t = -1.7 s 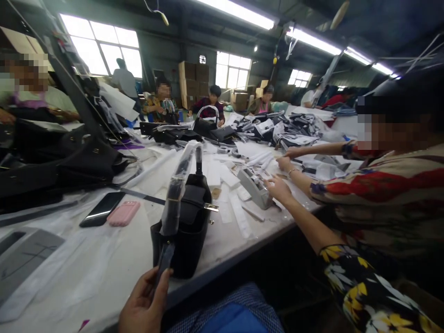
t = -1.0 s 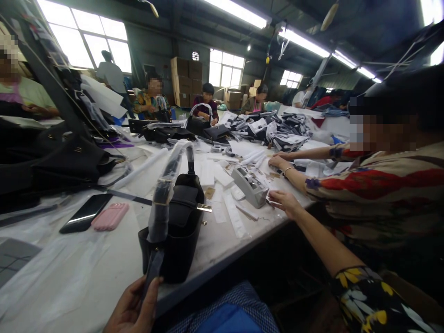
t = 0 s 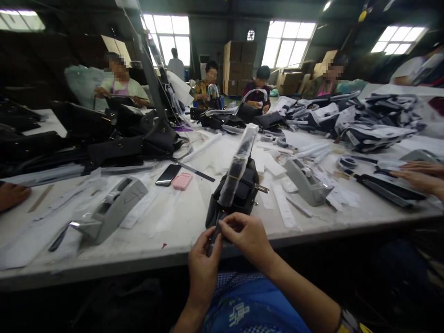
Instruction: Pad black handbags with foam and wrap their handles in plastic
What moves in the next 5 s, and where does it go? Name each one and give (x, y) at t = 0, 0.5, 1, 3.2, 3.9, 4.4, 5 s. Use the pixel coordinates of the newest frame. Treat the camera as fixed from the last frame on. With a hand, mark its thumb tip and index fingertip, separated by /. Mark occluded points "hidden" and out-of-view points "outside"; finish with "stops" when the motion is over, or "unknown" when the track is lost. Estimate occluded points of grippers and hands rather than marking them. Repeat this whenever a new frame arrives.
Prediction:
black handbag with wrapped handle: (234, 196) (235, 196) (236, 197) (236, 179) (268, 115) stops
black handbag with wrapped handle: (161, 141) (161, 141) (161, 141) (161, 141) (161, 141) (160, 139) (147, 131)
piece of clear tape: (219, 221) (221, 225) (226, 228) hidden hidden hidden hidden
left hand: (221, 235)/(219, 228) (219, 236)/(219, 232) (225, 235)/(226, 255) unknown
right hand: (220, 223)/(221, 226) (223, 224)/(225, 231) (220, 229)/(218, 227) (249, 115)/(250, 124) unknown

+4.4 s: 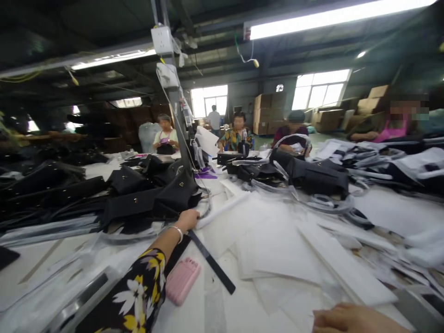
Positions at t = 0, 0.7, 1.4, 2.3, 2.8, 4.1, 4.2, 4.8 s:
black handbag with wrapped handle: (175, 196) (154, 196) hidden hidden outside hidden hidden hidden
left hand: (202, 218)/(200, 214) (125, 124)/(127, 131) unknown

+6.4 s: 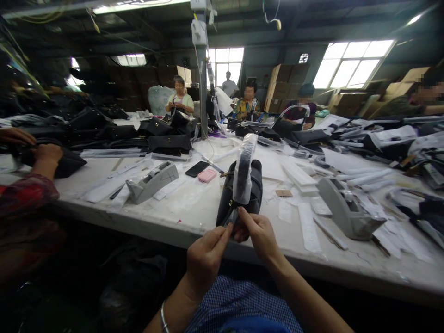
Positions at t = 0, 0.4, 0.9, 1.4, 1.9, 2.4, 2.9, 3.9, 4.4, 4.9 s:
piece of clear tape: hidden hidden hidden hidden (385, 220) (338, 231) (233, 223) (235, 226) (237, 226) hidden
left hand: (224, 239)/(233, 226) (224, 266)/(236, 255) (238, 230)/(229, 226) (236, 234)/(223, 227) (233, 235)/(219, 228) (235, 235)/(224, 227) (232, 233)/(228, 228) (235, 232)/(237, 245) (233, 231)/(234, 245) (233, 231)/(239, 243)
right hand: (237, 208)/(234, 230) (234, 212)/(235, 232) (247, 216)/(248, 229) (364, 201)/(361, 210) (391, 211)/(388, 215) (341, 231)/(338, 235) (231, 220)/(235, 235) (233, 227)/(229, 231) (230, 236)/(218, 228) (277, 162)/(257, 173)

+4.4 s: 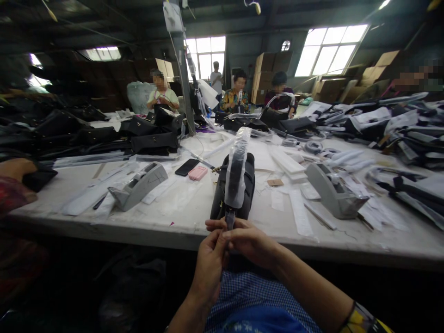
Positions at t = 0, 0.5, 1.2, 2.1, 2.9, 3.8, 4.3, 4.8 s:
small clear plastic sleeve: hidden hidden hidden (191, 190) (195, 187) (193, 252) (195, 262) (193, 269)
left hand: (227, 228)/(229, 241) (227, 227)/(234, 238) (215, 220)/(205, 204) (195, 184)/(192, 182) (202, 182)/(197, 173) (196, 255)/(191, 236) (195, 264)/(190, 240) (197, 261)/(192, 238)
right hand: (223, 234)/(211, 226) (264, 153)/(246, 166) (251, 89)/(251, 110) (219, 216)/(216, 227) (219, 218)/(213, 222) (220, 216)/(219, 230) (216, 213)/(210, 218) (215, 214)/(213, 227)

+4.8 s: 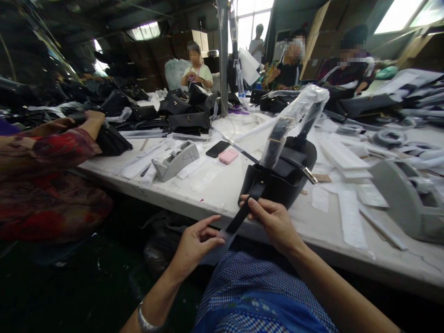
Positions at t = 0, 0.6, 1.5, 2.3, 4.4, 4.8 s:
black handbag with wrapped handle: (279, 176) (280, 175) (276, 180) (278, 181) (275, 185) (282, 182)
small clear plastic sleeve: (220, 245) (246, 219) (248, 207) (254, 206) (249, 201) (255, 206)
piece of clear tape: hidden hidden hidden hidden (433, 237) (264, 208)
left hand: (225, 240)/(220, 217) (252, 194)/(244, 184) (248, 200)/(247, 197) (248, 211)/(253, 203) (255, 211)/(242, 202) (256, 211)/(250, 203)
right hand: (249, 200)/(244, 213) (264, 195)/(256, 214) (255, 187)/(254, 202) (261, 187)/(259, 206) outside/(423, 235) (269, 209)/(264, 215)

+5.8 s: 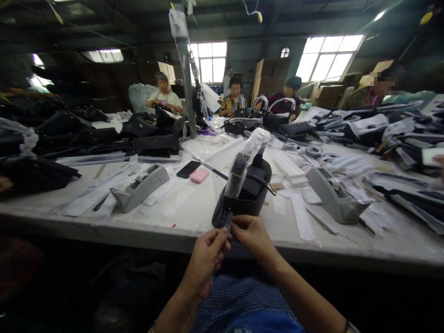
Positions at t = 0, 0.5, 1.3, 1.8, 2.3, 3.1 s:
black handbag with wrapped handle: (243, 196) (245, 195) (243, 196) (242, 199) (234, 198) (250, 202)
small clear plastic sleeve: (227, 225) (228, 225) (228, 224) (223, 234) (212, 212) hidden
left hand: (228, 228)/(228, 243) (228, 230)/(230, 241) (228, 228)/(230, 240) (212, 220)/(210, 212) (218, 203)/(208, 198) (226, 205)/(224, 186)
right hand: (224, 223)/(224, 230) (225, 229)/(221, 228) (235, 218)/(220, 224) (282, 187)/(274, 188) (264, 161)/(253, 165) (280, 222)/(271, 191)

